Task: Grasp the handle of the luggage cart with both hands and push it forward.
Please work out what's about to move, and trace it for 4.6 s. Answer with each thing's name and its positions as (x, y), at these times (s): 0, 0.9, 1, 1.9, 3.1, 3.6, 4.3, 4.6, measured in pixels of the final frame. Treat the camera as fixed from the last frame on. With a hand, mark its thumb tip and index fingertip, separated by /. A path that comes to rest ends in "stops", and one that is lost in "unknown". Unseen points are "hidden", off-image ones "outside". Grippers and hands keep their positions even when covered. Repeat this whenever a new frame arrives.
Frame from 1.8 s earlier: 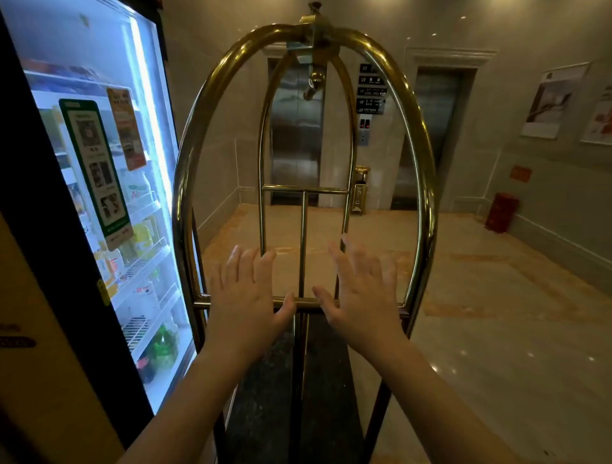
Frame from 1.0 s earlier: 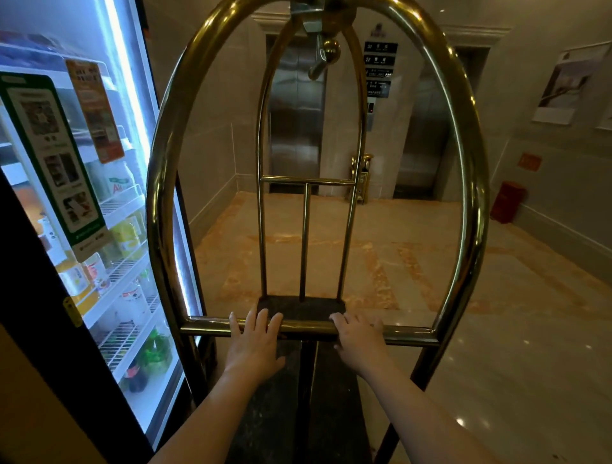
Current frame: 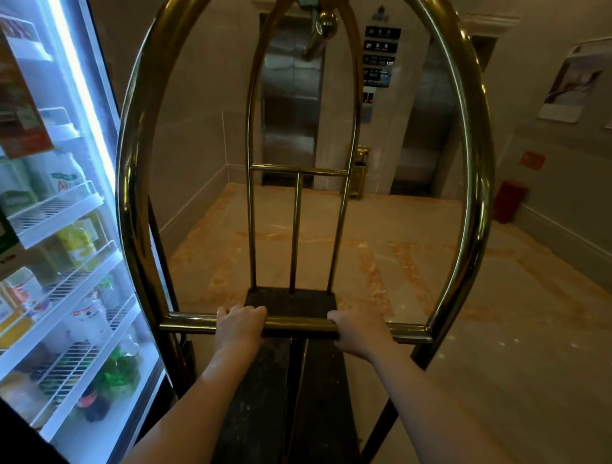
brass luggage cart: (295, 239) (297, 192) (297, 188) (307, 170) (300, 145) (302, 140) (297, 133) (298, 131)
left hand: (264, 329)/(267, 318) (285, 255)/(287, 247) (285, 250)/(287, 243) (284, 216)/(285, 211) (283, 178)/(283, 174) (283, 170)/(284, 166) (286, 160)/(286, 158) (287, 156)/(286, 155)
right hand: (333, 335)/(332, 331) (331, 257)/(333, 254) (330, 251)/(332, 249) (320, 216)/(320, 212) (309, 176)/(310, 174) (307, 169)/(307, 166) (307, 159)/(307, 157) (307, 155)/(307, 153)

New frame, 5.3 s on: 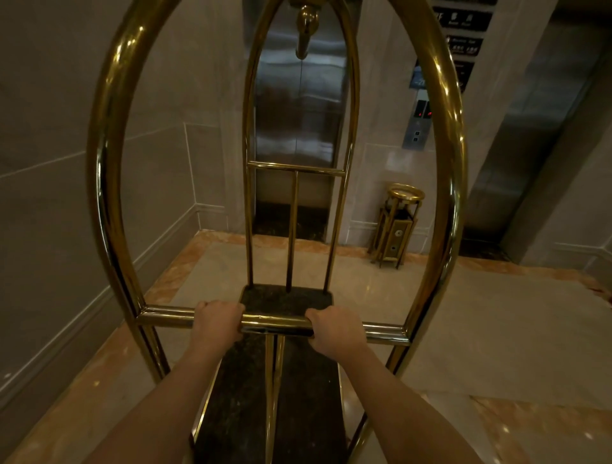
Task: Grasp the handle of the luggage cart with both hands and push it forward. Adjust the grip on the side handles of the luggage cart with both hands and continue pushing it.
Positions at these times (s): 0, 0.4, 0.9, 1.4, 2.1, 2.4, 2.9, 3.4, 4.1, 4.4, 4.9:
brass luggage cart: (292, 237) (292, 212) (287, 187) (295, 174) (304, 162) (301, 158) (295, 150) (294, 148) (294, 148) (294, 147) (294, 142)
left hand: (241, 324)/(243, 315) (254, 281)/(255, 274) (265, 246)/(265, 241) (273, 223)/(274, 218) (276, 203)/(278, 199) (276, 196)/(276, 193) (274, 186)/(274, 183) (276, 181)/(276, 176) (281, 183)/(279, 177) (272, 151)/(269, 143) (243, 129)/(236, 126)
right hand: (307, 329)/(308, 320) (309, 284)/(311, 278) (311, 247)/(312, 243) (311, 223)/(312, 219) (309, 204)/(310, 199) (307, 197)/(307, 193) (303, 187)/(304, 183) (304, 181)/(305, 177) stops

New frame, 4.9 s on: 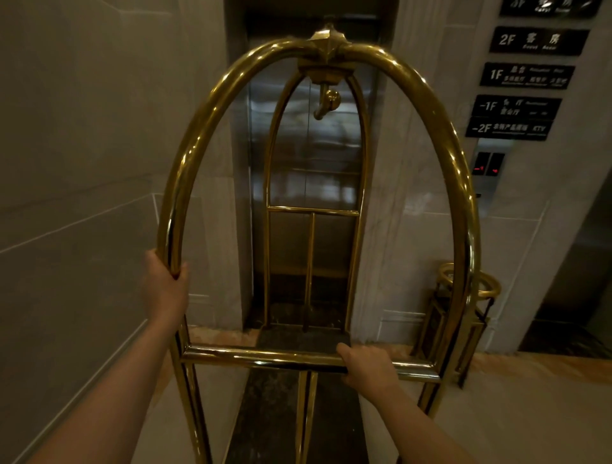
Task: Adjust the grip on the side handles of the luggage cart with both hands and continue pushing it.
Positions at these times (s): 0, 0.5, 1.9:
right hand: (340, 369)/(339, 352) (373, 303)/(382, 290) (454, 257)/(474, 252)

